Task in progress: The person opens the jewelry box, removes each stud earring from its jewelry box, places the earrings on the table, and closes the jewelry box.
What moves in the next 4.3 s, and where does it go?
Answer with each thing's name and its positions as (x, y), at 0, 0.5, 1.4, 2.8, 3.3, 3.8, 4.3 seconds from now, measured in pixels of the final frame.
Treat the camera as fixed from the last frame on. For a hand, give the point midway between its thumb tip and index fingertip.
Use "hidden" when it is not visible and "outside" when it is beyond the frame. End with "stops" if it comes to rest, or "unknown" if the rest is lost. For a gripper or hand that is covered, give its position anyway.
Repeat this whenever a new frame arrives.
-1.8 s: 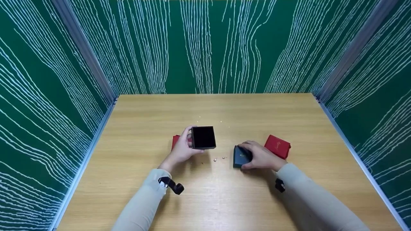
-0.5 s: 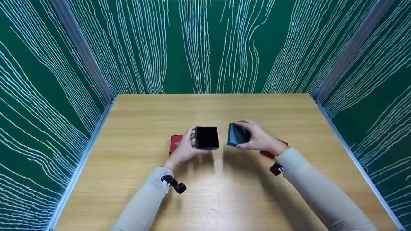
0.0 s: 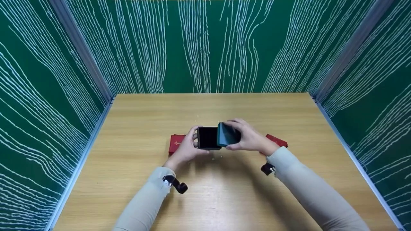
dark green jewelry box lid: (228, 134) (218, 136) (212, 138) (211, 131) (214, 131) (214, 127) (215, 127)
left hand: (215, 138) (217, 138) (218, 139) (214, 126) stops
right hand: (232, 134) (223, 136) (216, 137) (228, 126) stops

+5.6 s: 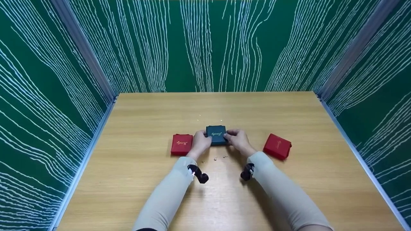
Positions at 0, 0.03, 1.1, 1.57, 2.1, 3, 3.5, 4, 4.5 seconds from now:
red jewelry box lid: (277, 146) (277, 146) (277, 146) (277, 146) (277, 146) (278, 146) (277, 146) (271, 140) (261, 137)
left hand: (218, 133) (217, 132) (230, 129) (246, 133) (259, 140) (276, 150) (275, 149) (268, 141) (258, 137)
right hand: (234, 131) (234, 131) (270, 123) (288, 124) (297, 133) (292, 139) (289, 139) (284, 133) (274, 129)

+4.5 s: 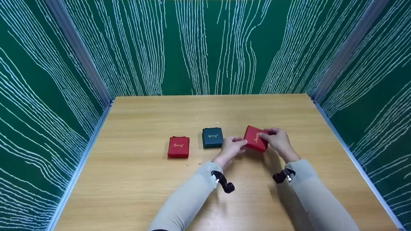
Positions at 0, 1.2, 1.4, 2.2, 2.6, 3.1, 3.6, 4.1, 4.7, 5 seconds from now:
red jewelry box lid: (256, 138) (232, 131) (231, 131) (232, 136) (228, 140) (227, 142) (223, 140) (222, 140) (222, 139) (225, 133)
left hand: (254, 139) (233, 135) (232, 135) (227, 139) (230, 141) (229, 142) (227, 142) (227, 142) (225, 142) (222, 140)
right hand: (269, 130) (250, 130) (248, 129) (246, 127) (240, 130) (236, 131) (229, 138) (227, 140) (227, 137) (231, 132)

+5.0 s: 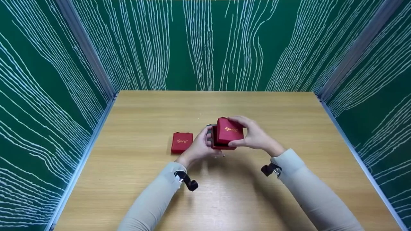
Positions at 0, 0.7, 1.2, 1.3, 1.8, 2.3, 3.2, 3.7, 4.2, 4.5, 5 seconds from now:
red jewelry box lid: (230, 130) (239, 129) (245, 135) (247, 136) (257, 143) (265, 149) (268, 153) stops
red jewelry box base: (221, 142) (214, 134) (211, 134) (211, 134) (212, 134) (213, 134) (216, 135) (218, 135) (222, 137) stops
small silver stud earring: hidden (214, 130) (211, 130) (212, 131) (212, 131) (213, 132) (216, 131) (219, 132) (222, 134) stops
small silver stud earring: hidden (216, 137) (213, 137) (213, 138) (213, 138) (215, 139) (217, 138) (220, 140) (223, 141) stops
left hand: (226, 137) (218, 134) (215, 135) (215, 135) (215, 135) (216, 135) (220, 135) (221, 136) (224, 137) stops
right hand: (236, 130) (246, 129) (252, 133) (254, 135) (264, 143) (274, 148) (270, 144) (260, 136) (247, 132) (241, 131) (236, 132)

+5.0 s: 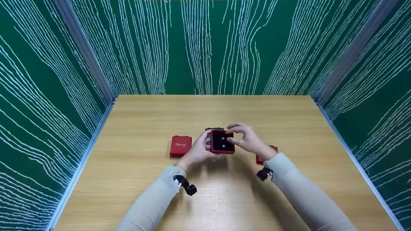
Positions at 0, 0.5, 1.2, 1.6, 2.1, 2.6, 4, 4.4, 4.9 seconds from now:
small silver stud earring: (223, 138) (225, 138) (224, 139) (225, 139) (230, 136) (238, 140) hidden hidden (245, 155)
right hand: (234, 135) (232, 137) (232, 139) (233, 139) (239, 136) (247, 141) (253, 155) (254, 148) (250, 139)

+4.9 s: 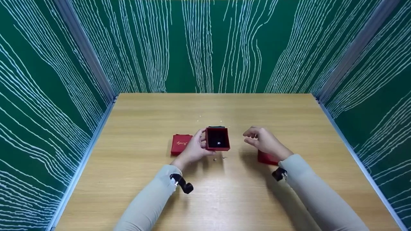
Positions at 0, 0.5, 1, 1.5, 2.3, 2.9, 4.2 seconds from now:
small silver stud earring: (219, 143) (218, 144) (221, 143) (222, 144) (223, 144) (227, 142) (241, 149)
right hand: (252, 137) (245, 135) (238, 137) (231, 140) (232, 144) (236, 141) (250, 149)

